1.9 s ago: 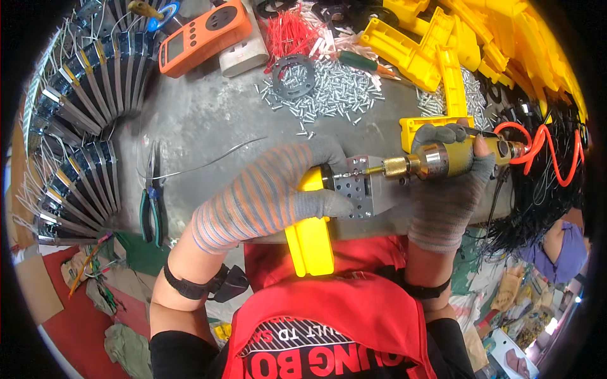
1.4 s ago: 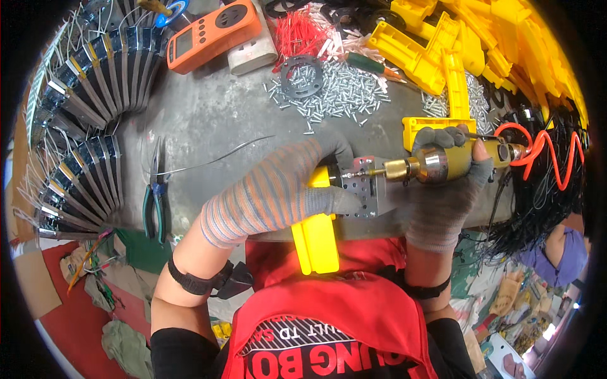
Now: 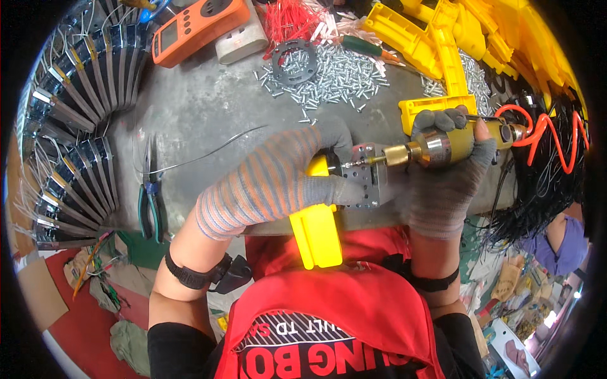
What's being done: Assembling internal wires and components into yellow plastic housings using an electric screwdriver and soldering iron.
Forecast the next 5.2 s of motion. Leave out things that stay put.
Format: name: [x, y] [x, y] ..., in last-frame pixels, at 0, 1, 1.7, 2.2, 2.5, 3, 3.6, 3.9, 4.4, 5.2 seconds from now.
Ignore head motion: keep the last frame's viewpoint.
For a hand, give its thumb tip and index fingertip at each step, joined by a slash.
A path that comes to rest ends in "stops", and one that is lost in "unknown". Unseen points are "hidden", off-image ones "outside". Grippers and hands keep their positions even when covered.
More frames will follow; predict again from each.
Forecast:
yellow housing with metal heating plate: [324, 189] [331, 184] [394, 234] [359, 194] [255, 156] [272, 170] stops
gold power screwdriver with orange hose: hidden [534, 172] [537, 220] [537, 220] [537, 220] [537, 220] [537, 220] [517, 215] [531, 220] [548, 145]
yellow T-shaped housing shell: hidden hidden [554, 100] [502, 80] [507, 94] [518, 103] [511, 98] stops
left hand: [355, 200]/[339, 163] [346, 224]/[332, 169] [432, 196]/[387, 8] [401, 190]/[360, 84] [315, 189]/[304, 149] [212, 199]/[223, 202] [526, 189]/[535, 190] [501, 193]/[508, 185] [511, 208]/[526, 192] [528, 156]/[524, 129]

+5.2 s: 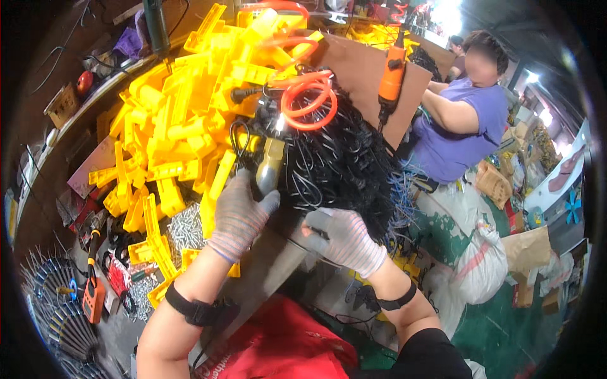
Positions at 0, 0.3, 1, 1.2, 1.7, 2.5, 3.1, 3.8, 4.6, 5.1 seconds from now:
gold power screwdriver with orange hose: [269, 166] [265, 167] [244, 187] stops
black power cord with plug: hidden hidden [362, 61] [400, 60] [368, 130] [299, 181] [263, 189] [246, 197] [242, 202] [230, 218]
yellow T-shaped housing shell: [213, 191] [213, 191] [213, 191] [212, 196] [221, 196] [159, 151] hidden hidden hidden hidden
yellow T-shaped housing shell: [193, 259] [193, 259] [203, 252] [200, 245] [213, 238] [154, 200] stops
left hand: [276, 194]/[254, 185] [263, 201]/[244, 183] [231, 278]/[238, 256] [228, 263]/[241, 234] [226, 257]/[238, 240] [157, 196]/[145, 154] [125, 187]/[113, 176] [113, 179]/[109, 176] [115, 171]/[104, 173] [119, 198]/[115, 193]
right hand: [310, 231]/[312, 226] [373, 101]/[374, 99] [370, 38]/[360, 47] [404, 46]/[395, 49] [367, 123]/[351, 115] [284, 204]/[278, 181] [274, 219]/[260, 201] [266, 224]/[253, 209] [266, 233]/[253, 213] [253, 247]/[248, 219]

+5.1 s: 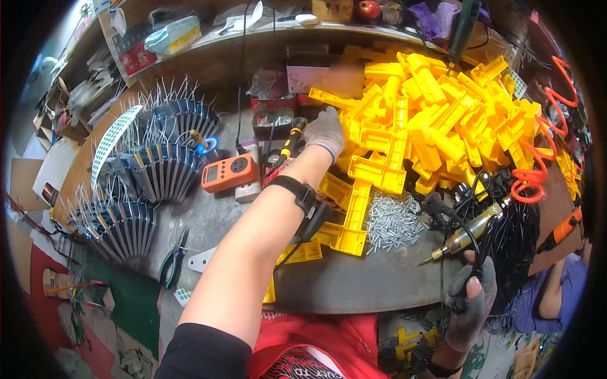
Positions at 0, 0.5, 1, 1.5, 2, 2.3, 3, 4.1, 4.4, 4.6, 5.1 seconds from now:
black power cord with plug: [467, 244] [472, 249] [506, 262] [521, 283] [505, 278] [502, 285] [492, 242] [469, 243] [460, 246] [457, 245] [462, 244]
yellow T-shaped housing shell: [341, 104] [341, 104] [341, 104] [341, 104] [341, 104] [338, 110] [344, 112] [355, 92] [348, 90] [352, 90] [372, 84]
yellow T-shaped housing shell: hidden [330, 130] [429, 125] [435, 119] hidden hidden hidden hidden hidden hidden hidden
left hand: [333, 126]/[329, 117] [337, 108]/[334, 108] [415, 142]/[416, 127] [417, 126]/[425, 117] [400, 117]/[413, 112] [375, 117]/[372, 105] [327, 96]/[321, 104] [342, 96]/[340, 69] [325, 86]/[312, 71] [334, 91]/[333, 78] [354, 98]/[355, 94]
right hand: [476, 278]/[468, 253] [473, 277]/[465, 254] [507, 287]/[497, 260] [501, 323]/[498, 285] [483, 321]/[474, 273] [473, 322]/[477, 275] [478, 274]/[471, 246] [464, 276]/[453, 252] [443, 281]/[434, 253] [440, 278]/[430, 252] [447, 277]/[435, 253]

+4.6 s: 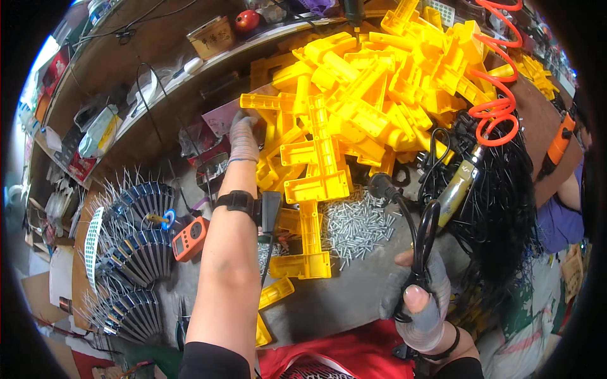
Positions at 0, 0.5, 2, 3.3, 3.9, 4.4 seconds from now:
black power cord with plug: [422, 242] [429, 237] [358, 275] [329, 272] stops
yellow T-shaped housing shell: [273, 106] [292, 89] hidden hidden hidden hidden
small white insulating sleeve: hidden hidden hidden [244, 245] [243, 267] [239, 277]
left hand: [256, 116]/[251, 103] [279, 112]/[280, 106] [325, 334]/[320, 331] [246, 247]/[242, 241] [237, 272]/[240, 265] [232, 282]/[238, 273]
right hand: [406, 290]/[394, 257] [415, 286]/[401, 255] [373, 308]/[371, 276] [277, 300]/[281, 302] [267, 278]/[273, 281] [267, 285]/[273, 288]

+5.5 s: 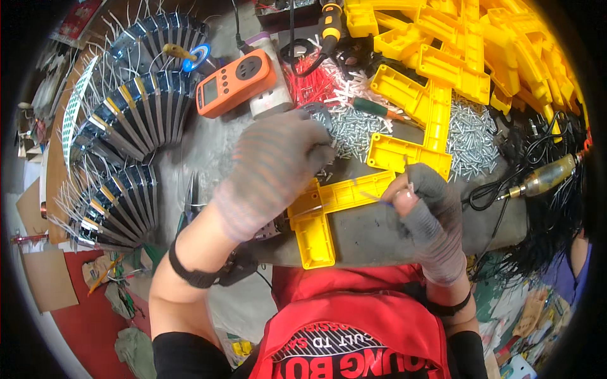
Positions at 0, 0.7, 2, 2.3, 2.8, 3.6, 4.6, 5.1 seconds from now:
black power cord with plug: [484, 194] [481, 199] [482, 200] [484, 200] [478, 201] [479, 192] [453, 207] [424, 213]
small white insulating sleeve: [411, 190] [409, 191] [405, 196] [393, 210] hidden hidden hidden hidden
small white insulating sleeve: hidden [315, 168] [346, 203] [343, 210] hidden hidden hidden hidden
small component with red wire leads: hidden hidden hidden hidden hidden hidden [359, 179] [298, 229]
left hand: [324, 153]/[320, 140] [340, 182]/[334, 172] [338, 213]/[332, 201] [347, 228]/[334, 178] [332, 231]/[336, 217] [303, 85]/[294, 77] [328, 213]/[322, 206] [296, 247]/[293, 222]
right hand: [386, 204]/[384, 211] [382, 201]/[376, 204] [377, 207]/[374, 215] [397, 219]/[395, 212] [355, 239]/[365, 227] [382, 226]/[396, 230] [346, 200]/[351, 192] [323, 238]/[330, 235]

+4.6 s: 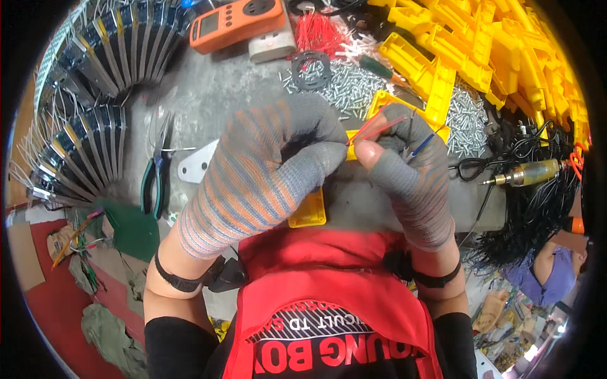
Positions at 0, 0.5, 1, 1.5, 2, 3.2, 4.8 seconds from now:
black power cord with plug: [469, 168] [446, 166] [450, 172] [449, 167] [449, 166] [445, 170] [452, 171]
small component with red wire leads: [376, 127] [298, 176] [304, 157] [314, 158] [300, 166] hidden [295, 177]
left hand: [338, 159]/[328, 152] [292, 198]/[292, 169] [292, 171]/[292, 158] [304, 173]/[299, 165] [298, 180]/[298, 167] [297, 189]/[306, 169] [273, 172]/[283, 153]
right hand: [359, 146]/[361, 142] [325, 190]/[332, 188] [329, 190]/[340, 180] [339, 189]/[328, 163] [350, 160]/[346, 168] [325, 175]/[332, 181] [339, 205]/[342, 179]

